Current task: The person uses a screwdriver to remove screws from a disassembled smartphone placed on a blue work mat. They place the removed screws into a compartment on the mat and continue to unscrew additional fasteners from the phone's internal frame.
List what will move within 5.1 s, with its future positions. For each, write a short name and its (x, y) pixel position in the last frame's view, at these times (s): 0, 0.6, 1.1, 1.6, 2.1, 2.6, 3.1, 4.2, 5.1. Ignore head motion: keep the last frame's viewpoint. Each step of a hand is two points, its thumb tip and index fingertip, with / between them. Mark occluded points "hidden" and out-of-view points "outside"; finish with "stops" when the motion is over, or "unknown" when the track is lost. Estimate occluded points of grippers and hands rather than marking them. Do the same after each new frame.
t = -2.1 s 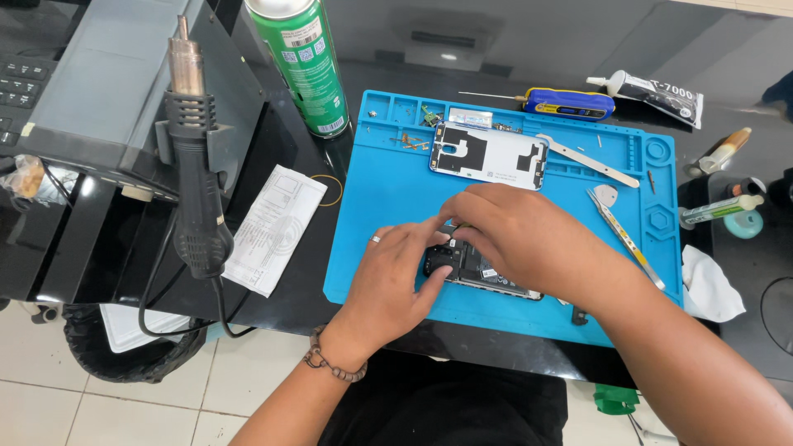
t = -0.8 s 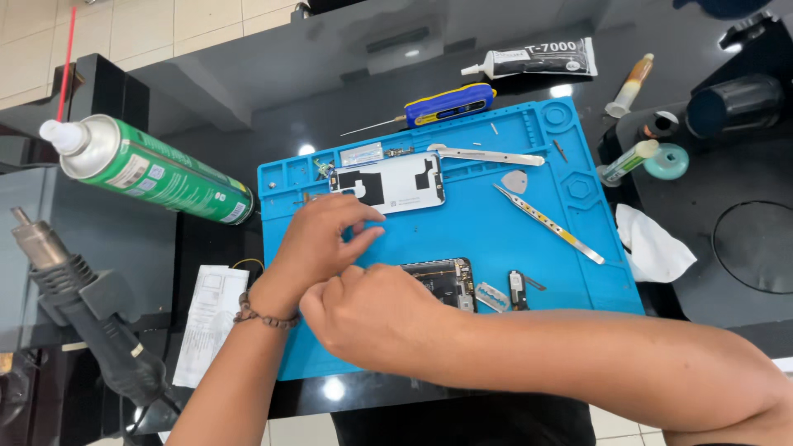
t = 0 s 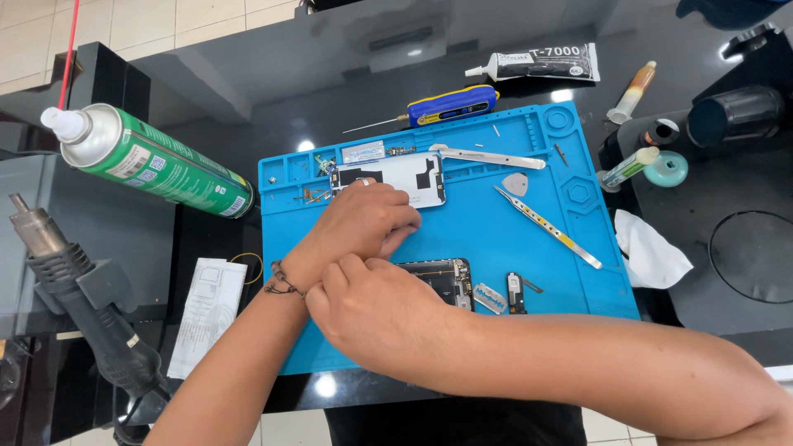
left hand: (413, 222)/(410, 232) (414, 231)/(400, 235) (355, 229)/(351, 231) (234, 336)/(212, 305) (254, 329)/(224, 307) (275, 321)/(247, 303) (290, 309)/(266, 295) (346, 329)/(332, 299) (321, 325)/(311, 294)
right hand: (347, 300)/(347, 309) (344, 304)/(344, 301) (364, 293)/(335, 297) (281, 330)/(276, 328) (285, 332)/(276, 336) (280, 335)/(281, 317) (284, 327)/(277, 319) (335, 318)/(338, 310) (315, 310)/(327, 310)

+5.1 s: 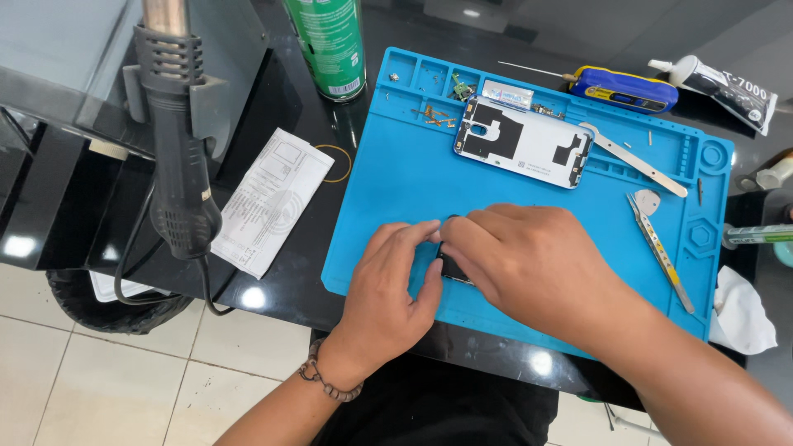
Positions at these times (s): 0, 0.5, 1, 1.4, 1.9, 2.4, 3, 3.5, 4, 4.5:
green precision screwdriver: hidden (506, 252) (559, 305) (566, 312) (561, 310) (555, 308) (555, 313) (554, 312) (550, 304) (564, 323)
left hand: (439, 262)/(439, 225) (430, 264)/(436, 237) (561, 344)/(568, 339) (596, 355)/(592, 353) (569, 341)/(566, 351) (577, 317)/(554, 355) (539, 319)/(531, 338) (573, 344)/(559, 345) (569, 321)/(550, 341) (559, 318)/(544, 330)
right hand: (447, 246)/(466, 251) (505, 272)/(490, 255) (539, 313)/(548, 326) (559, 324)/(572, 340) (549, 319)/(568, 338) (550, 346)/(561, 338) (549, 328)/(559, 343) (540, 324)/(550, 331) (553, 316)/(551, 316) (558, 320)/(557, 317)

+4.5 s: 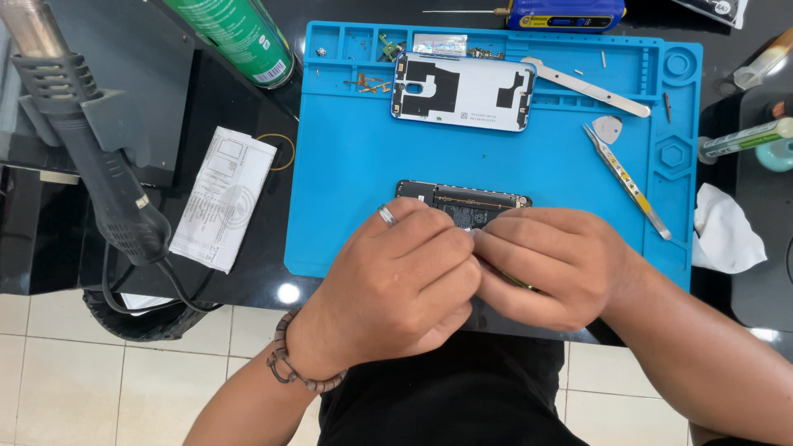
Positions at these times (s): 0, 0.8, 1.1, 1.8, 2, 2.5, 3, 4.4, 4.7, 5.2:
green precision screwdriver: (498, 270) (495, 159) (510, 158) stops
black phone speaker module: hidden (574, 260) (574, 260) (610, 258) (621, 266) (646, 257) (556, 217) (520, 226) stops
left hand: (463, 265)/(453, 279) (396, 189)/(411, 168) (404, 194)/(408, 172) (489, 259)/(503, 230) (518, 286)/(534, 229) (528, 282)/(539, 229) (502, 259)/(506, 224) (510, 245)/(521, 243) (506, 242)/(518, 242) (511, 251)/(522, 245)
right hand: (475, 268)/(477, 265) (513, 164)/(508, 160) (553, 220)/(554, 164) (604, 268)/(613, 261) (609, 271)/(617, 263) (629, 260)/(643, 242) (555, 235)/(576, 190) (522, 231)/(530, 199) (526, 231)/(528, 198) (533, 236)/(529, 199)

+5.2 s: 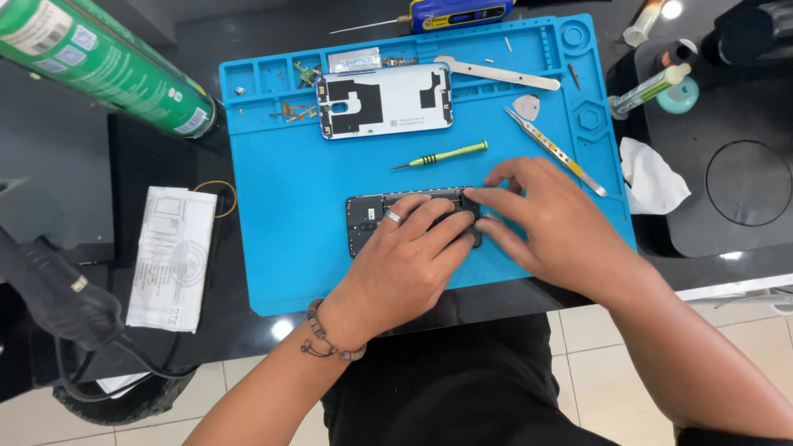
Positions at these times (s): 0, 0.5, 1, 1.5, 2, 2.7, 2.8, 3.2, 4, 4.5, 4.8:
green precision screwdriver: (445, 155) (447, 158) (473, 141) (484, 121) (526, 92) (510, 114) (520, 118) (505, 153) (489, 169) (495, 169) (498, 169)
left hand: (462, 245)/(471, 236) (412, 195)/(414, 174) (351, 124)/(350, 124) (367, 111)/(367, 119) (438, 124)/(424, 111) (431, 133)/(413, 120) (449, 147)/(432, 121) (462, 197)/(486, 148) (470, 204)/(479, 146) (470, 206)/(474, 157) (466, 206)/(477, 145)
right hand: (481, 225)/(469, 191) (467, 159)/(470, 150) (479, 139)/(483, 131) (520, 103)/(508, 93) (528, 93)/(558, 75) (513, 120)/(543, 104) (520, 123)/(545, 107) (503, 150)/(507, 144) (484, 164)/(489, 163) (477, 174)/(483, 171) (485, 169)/(487, 165)

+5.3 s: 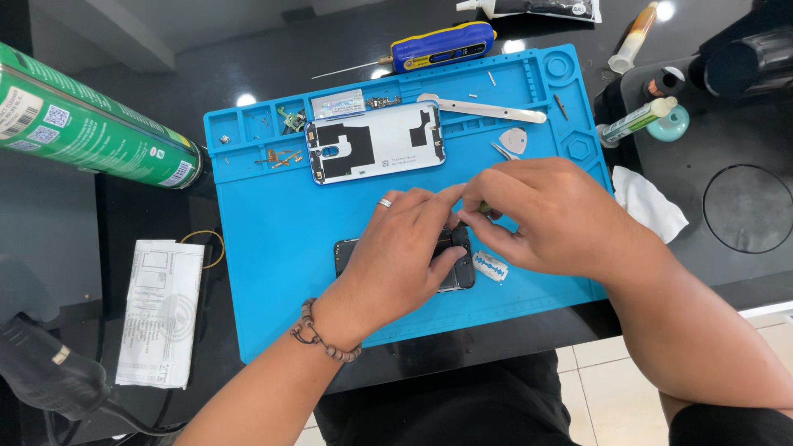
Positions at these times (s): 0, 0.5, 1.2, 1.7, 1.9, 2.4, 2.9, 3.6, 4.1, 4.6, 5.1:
green precision screwdriver: (486, 212) (483, 213) hidden hidden hidden hidden (462, 224) hidden hidden (495, 198) (533, 193)
left hand: (457, 249)/(465, 191) (455, 249)/(463, 194) (459, 255)/(463, 202) (462, 258)/(453, 179) (463, 267)/(464, 184) (470, 281)/(469, 194) (472, 284)/(459, 180) (346, 175)/(344, 168) (415, 204)/(403, 201) (417, 195)/(415, 202) (416, 207)/(408, 188)
right hand: (473, 210)/(471, 212) (472, 212)/(470, 215) (453, 228)/(437, 211) (441, 224)/(451, 204) (448, 220)/(460, 203) (462, 226)/(452, 207) (459, 236)/(447, 206) (445, 228)/(460, 222) (459, 232)/(454, 216) (466, 210)/(471, 188) (506, 204)/(557, 174)

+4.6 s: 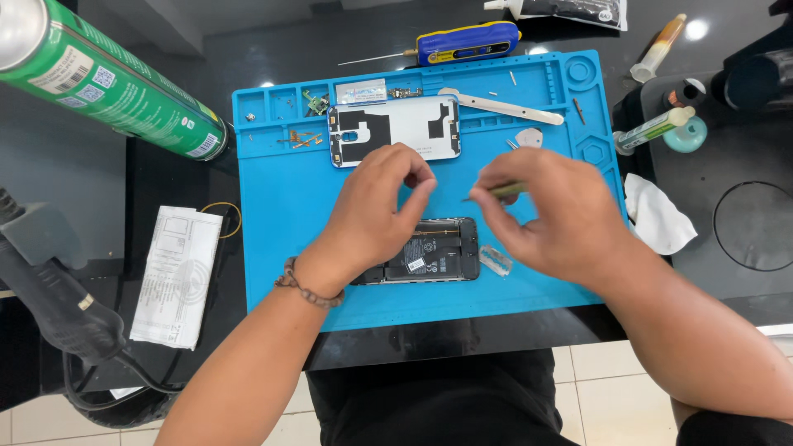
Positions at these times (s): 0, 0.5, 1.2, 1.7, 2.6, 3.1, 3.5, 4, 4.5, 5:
green precision screwdriver: (506, 191) (543, 183) (491, 215) (525, 216) (512, 264) (494, 272) (480, 278) (491, 281) hidden hidden
left hand: (430, 182)/(427, 190) (429, 190)/(423, 172) (426, 181)/(419, 166) (478, 238)/(478, 220) (474, 271)/(483, 270) (470, 272)/(478, 273) (464, 272)/(474, 276) (473, 267)/(478, 238) (468, 261)/(476, 239) (419, 183)/(419, 169)
right hand: (477, 200)/(484, 180) (516, 192)/(567, 166) (481, 225)/(516, 238) (499, 237)/(520, 207) (493, 284)/(505, 266) (485, 287)/(506, 280) (467, 296)/(486, 274) (482, 290)/(481, 262) (461, 285)/(481, 275) (471, 283)/(473, 278)

